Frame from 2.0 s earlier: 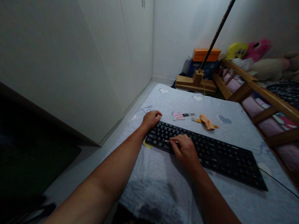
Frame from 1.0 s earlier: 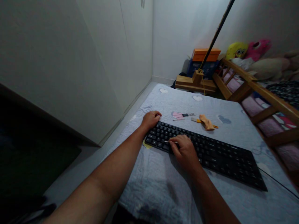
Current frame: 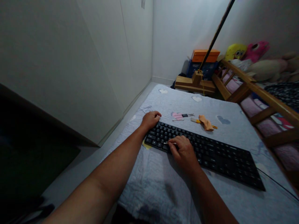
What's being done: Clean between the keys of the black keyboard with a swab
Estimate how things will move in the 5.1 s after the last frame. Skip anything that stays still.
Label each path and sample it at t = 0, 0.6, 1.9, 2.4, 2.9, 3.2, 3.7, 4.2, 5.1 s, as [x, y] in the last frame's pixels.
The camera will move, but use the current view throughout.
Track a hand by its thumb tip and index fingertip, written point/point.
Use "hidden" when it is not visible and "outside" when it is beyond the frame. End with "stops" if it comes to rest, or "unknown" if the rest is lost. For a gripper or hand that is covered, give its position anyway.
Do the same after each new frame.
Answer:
thin white-tipped cotton swab: [168, 143] [168, 140] [172, 144] [169, 144] [170, 145] [171, 145] [173, 142] [175, 142] [175, 146]
right hand: [170, 143]/[168, 146] [171, 141]/[168, 143] [174, 142]/[172, 145] [171, 143]/[170, 147] [172, 144]/[170, 147] [173, 144]/[172, 147] [174, 142]/[172, 144] [177, 141]/[175, 143] [178, 144]/[177, 147]

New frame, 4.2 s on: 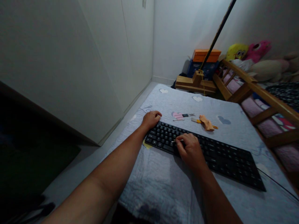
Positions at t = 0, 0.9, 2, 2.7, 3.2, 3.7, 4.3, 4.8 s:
thin white-tipped cotton swab: [175, 142] [176, 146] [174, 145] [176, 146] [178, 142] [176, 146] [178, 142] [182, 144]
right hand: [177, 141]/[176, 143] [178, 143]/[177, 147] [176, 144]/[174, 147] [178, 143]/[177, 146] [179, 141]/[178, 143] [178, 144]/[177, 146] [181, 140]/[179, 143] [184, 142]/[183, 144]

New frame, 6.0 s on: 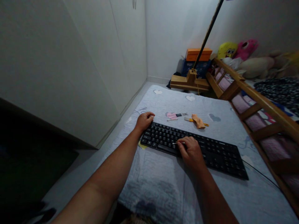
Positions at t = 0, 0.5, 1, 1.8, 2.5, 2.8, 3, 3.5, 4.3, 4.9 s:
thin white-tipped cotton swab: [177, 143] [180, 144] [179, 148] [182, 145] [184, 148] [183, 149] [183, 149] [184, 145] [188, 147] [188, 151]
right hand: [179, 143]/[177, 145] [182, 144]/[180, 147] [181, 147]/[180, 150] [185, 144]/[183, 147] [186, 146]/[185, 149] [186, 148]/[184, 151] [186, 147]/[184, 150] [187, 144]/[185, 147] [190, 145]/[188, 148] [190, 150]/[188, 152]

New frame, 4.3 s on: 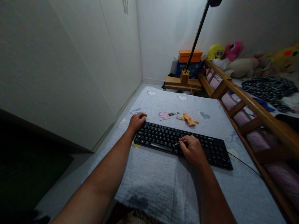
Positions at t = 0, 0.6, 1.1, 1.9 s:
thin white-tipped cotton swab: [179, 144] [179, 147] [183, 148] [199, 141]
right hand: [181, 142]/[179, 145] [180, 146]/[179, 148] [185, 147]/[184, 150] [204, 142]/[199, 140]

